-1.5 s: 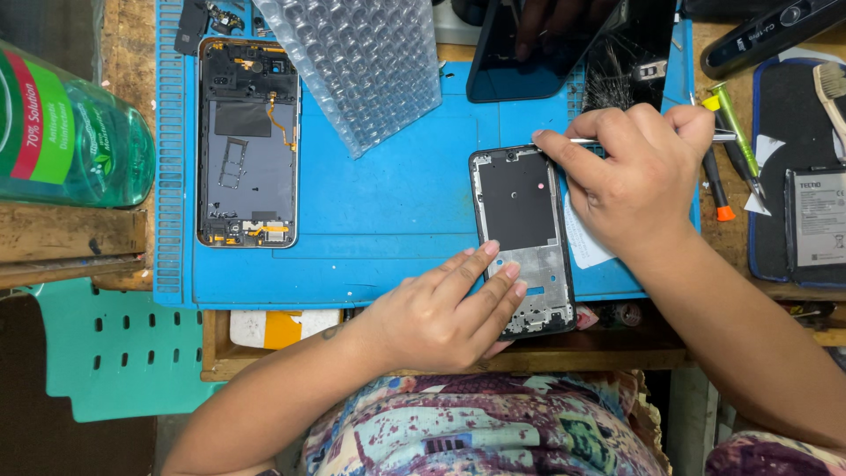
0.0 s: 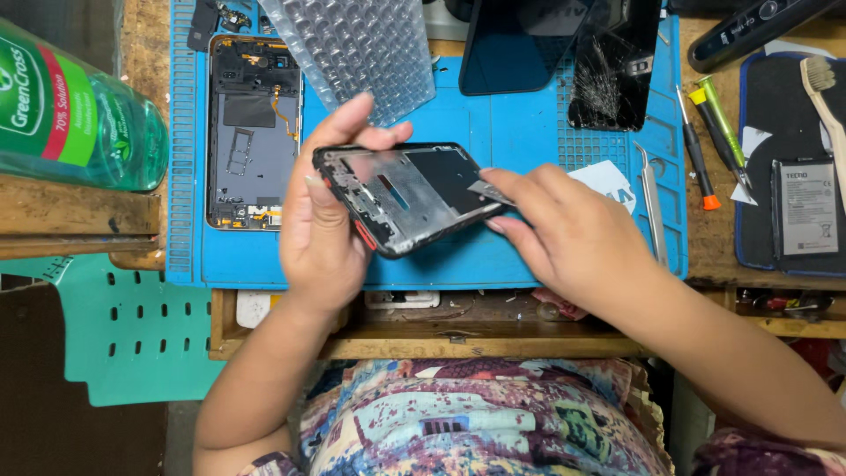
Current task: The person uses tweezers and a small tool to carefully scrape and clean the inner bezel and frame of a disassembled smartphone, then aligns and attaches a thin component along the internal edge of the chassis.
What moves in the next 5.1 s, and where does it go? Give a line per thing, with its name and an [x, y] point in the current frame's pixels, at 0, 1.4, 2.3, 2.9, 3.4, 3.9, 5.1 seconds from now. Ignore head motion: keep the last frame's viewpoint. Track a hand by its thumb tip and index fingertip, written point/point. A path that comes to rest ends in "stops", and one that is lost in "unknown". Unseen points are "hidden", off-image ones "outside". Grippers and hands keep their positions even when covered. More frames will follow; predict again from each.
black and silver phone chassis: [410, 196] [403, 213] [403, 212] [406, 216] [405, 219] [407, 218] [406, 226]
curved metal tweezers: [653, 205] [673, 219] [559, 210] [559, 201] [563, 211] [562, 217] [562, 220]
silver utility knife: [529, 208] [583, 190] stops
left hand: [318, 187]/[358, 119] [468, 280]/[414, 121] [461, 269]/[416, 135] [468, 271]/[420, 134] [471, 268]/[420, 133] [470, 263]/[424, 128] [464, 270]/[435, 146]
right hand: [493, 230]/[488, 177] [648, 199]/[680, 179] [534, 208]/[522, 189] [534, 202]/[527, 190] [535, 211]/[531, 202] [543, 219]/[532, 206] [542, 218]/[559, 211]

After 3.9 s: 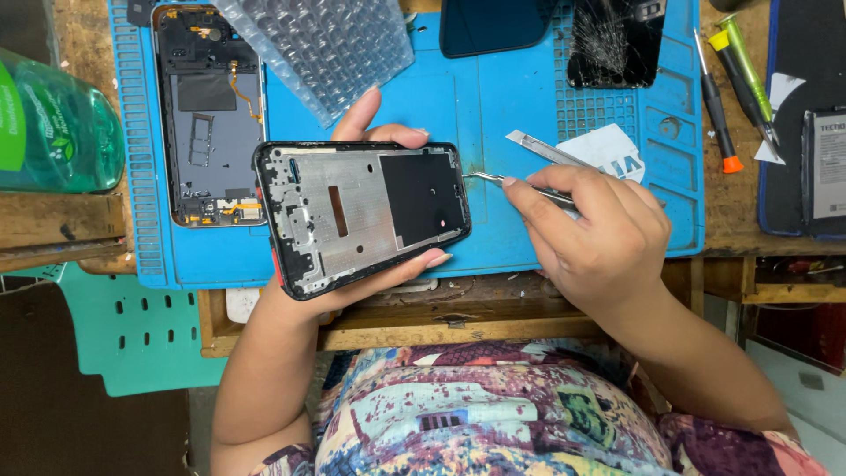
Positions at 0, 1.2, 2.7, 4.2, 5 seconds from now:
black and silver phone chassis: [364, 214] [361, 224] [365, 235] stops
left hand: [442, 256]/[369, 109] [435, 265]/[384, 130] stops
right hand: [527, 198]/[512, 186] [527, 197]/[544, 190] [517, 195]/[530, 185] stops

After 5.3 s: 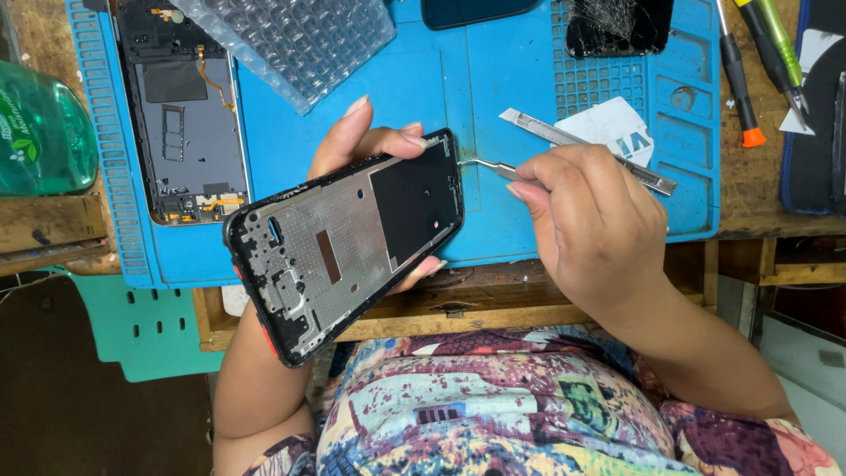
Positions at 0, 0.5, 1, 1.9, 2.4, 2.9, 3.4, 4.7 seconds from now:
curved metal tweezers: [542, 182] [541, 184] [541, 182] [539, 197] [566, 196] [598, 232] [576, 229] [556, 229]
right hand: [514, 184]/[530, 174] [514, 184]/[530, 174] [513, 184]/[531, 174] [516, 195]/[532, 189] [549, 199]/[539, 191] [563, 244]/[541, 225] [567, 230]/[537, 206] [540, 218]/[514, 193]

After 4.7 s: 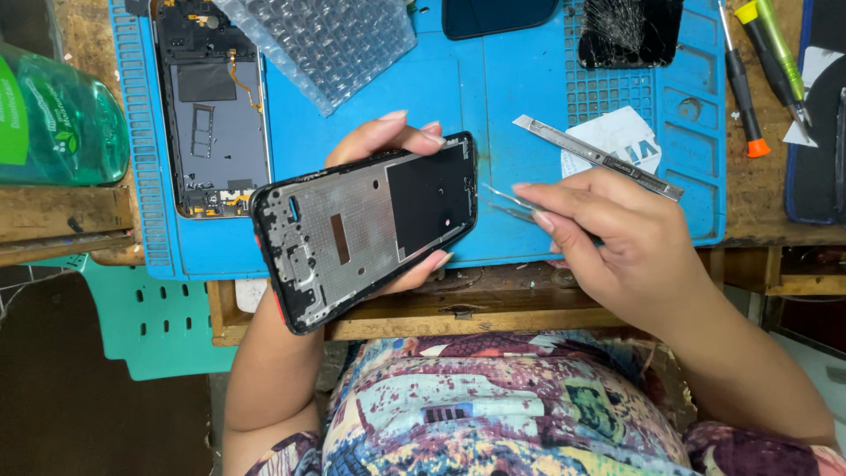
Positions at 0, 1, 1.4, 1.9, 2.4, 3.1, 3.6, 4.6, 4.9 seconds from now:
black and silver phone chassis: [368, 227] [374, 239] [379, 245] [384, 247] stops
curved metal tweezers: [568, 229] [564, 207] stops
left hand: [452, 255]/[394, 126] [461, 263]/[415, 147] [463, 270]/[418, 153] [463, 271]/[426, 156] [462, 271]/[425, 158] stops
right hand: [552, 217]/[527, 192] [535, 206]/[539, 187] [532, 209]/[539, 190] [532, 211]/[537, 190] stops

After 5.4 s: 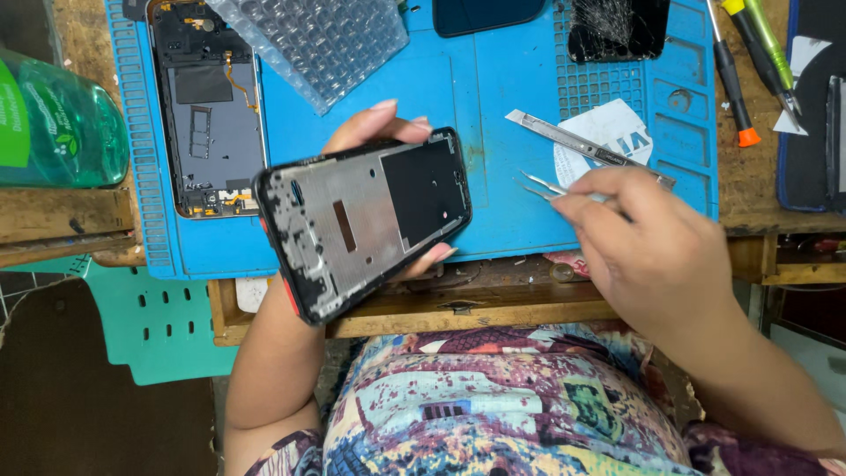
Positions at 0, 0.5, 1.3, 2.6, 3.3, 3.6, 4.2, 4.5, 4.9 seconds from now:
black and silver phone chassis: [366, 219] [370, 210] [369, 211] [370, 210] [370, 231] [380, 239] [386, 243] [386, 243] [373, 224]
curved metal tweezers: [595, 209] [611, 244] [642, 253] [591, 195] [567, 171] [554, 170] [557, 176] [559, 183] [696, 98]
left hand: [450, 252]/[381, 123] [449, 248]/[389, 131] [447, 247]/[389, 134] [449, 248]/[396, 140] [455, 259]/[395, 151] [468, 261]/[408, 152] [471, 256]/[412, 161] [472, 255]/[410, 159] [458, 258]/[398, 140]
right hand: [572, 215]/[568, 199] [584, 268]/[570, 244] [619, 253]/[615, 226] [550, 204]/[555, 173] [521, 160]/[531, 148] [514, 155]/[518, 148] [510, 157]/[514, 153] [512, 166]/[513, 156] [597, 134]/[607, 120]

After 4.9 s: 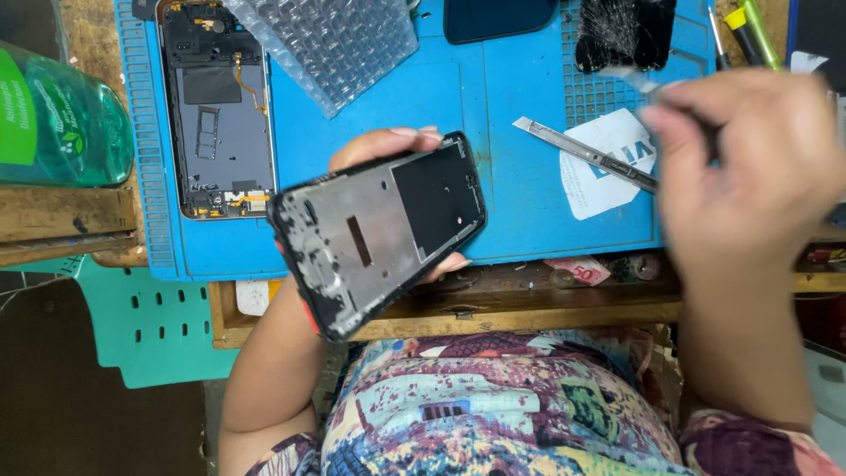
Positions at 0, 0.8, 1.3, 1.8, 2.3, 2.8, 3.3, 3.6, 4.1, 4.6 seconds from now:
black and silver phone chassis: [379, 229] [383, 205] [360, 165] [356, 136] stops
silver utility knife: [598, 159] [580, 146] [564, 143] [543, 155] [531, 148] [541, 154] [539, 155] [532, 160] [522, 176] [516, 179]
left hand: [462, 263]/[407, 146] [459, 263]/[396, 115] [444, 249]/[350, 87] [418, 225]/[407, 136] [423, 227]/[413, 148] [422, 226]/[416, 153] [420, 225]/[418, 154] [421, 224]/[412, 148] [416, 221]/[407, 143] [419, 227]/[405, 145]
right hand: [600, 144]/[611, 132] [536, 147]/[527, 126] [498, 159]/[472, 154] [467, 170]/[457, 166] [466, 169]/[450, 161] [467, 173]/[454, 170] [474, 178]/[459, 164] [466, 174]/[458, 172] [458, 189]/[445, 179] [463, 186]/[446, 178]

